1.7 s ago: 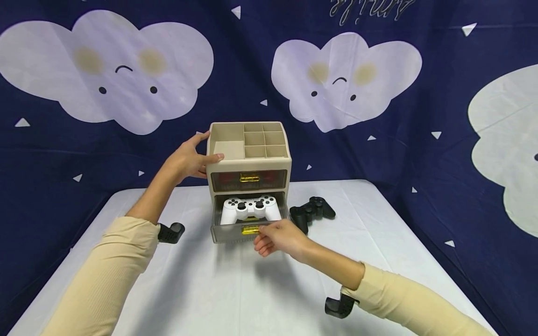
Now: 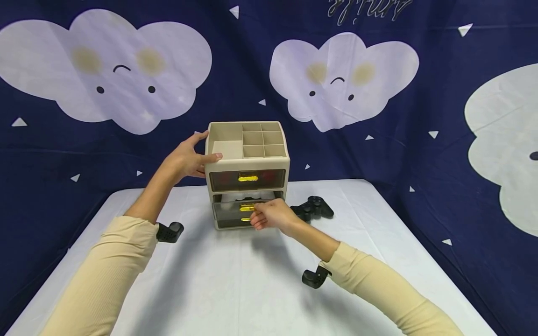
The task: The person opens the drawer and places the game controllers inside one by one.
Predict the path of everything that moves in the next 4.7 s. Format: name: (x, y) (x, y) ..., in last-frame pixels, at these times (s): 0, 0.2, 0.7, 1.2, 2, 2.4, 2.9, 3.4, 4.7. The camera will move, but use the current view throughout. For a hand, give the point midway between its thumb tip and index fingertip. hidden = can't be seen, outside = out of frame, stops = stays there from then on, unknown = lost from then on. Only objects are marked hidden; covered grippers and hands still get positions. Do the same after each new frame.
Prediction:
right hand: (252, 213) (252, 212) (252, 208) (252, 207) (251, 205) (253, 208) (257, 221) (253, 222) (255, 237)

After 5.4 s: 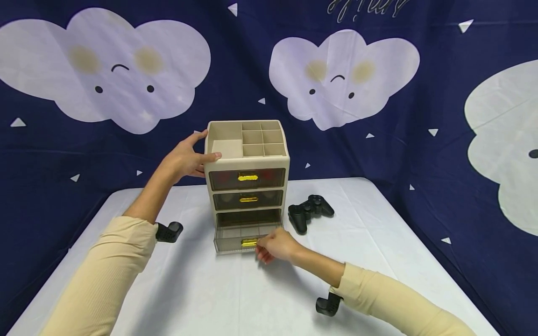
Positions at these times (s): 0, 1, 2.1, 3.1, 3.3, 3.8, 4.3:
right hand: (256, 248) (258, 258) (299, 195) (314, 203) (312, 205) (313, 207) (317, 213)

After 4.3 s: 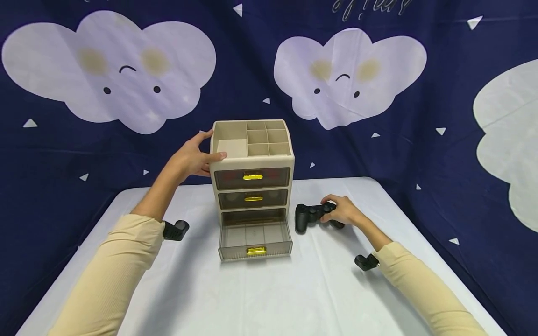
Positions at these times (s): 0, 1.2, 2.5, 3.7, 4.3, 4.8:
black game controller: (318, 214) (321, 217) (287, 215) (256, 220) (257, 225) (255, 226)
right hand: (322, 212) (327, 217) (292, 216) (261, 221) stops

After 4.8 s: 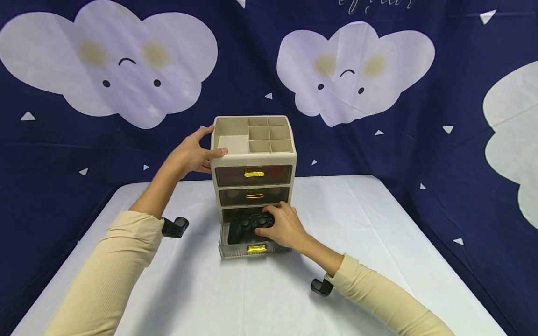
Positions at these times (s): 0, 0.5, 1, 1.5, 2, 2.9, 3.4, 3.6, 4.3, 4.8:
right hand: (259, 222) (260, 223) (260, 224) (260, 223) (259, 223) (256, 236) (259, 266) (259, 266) (259, 261) (259, 252)

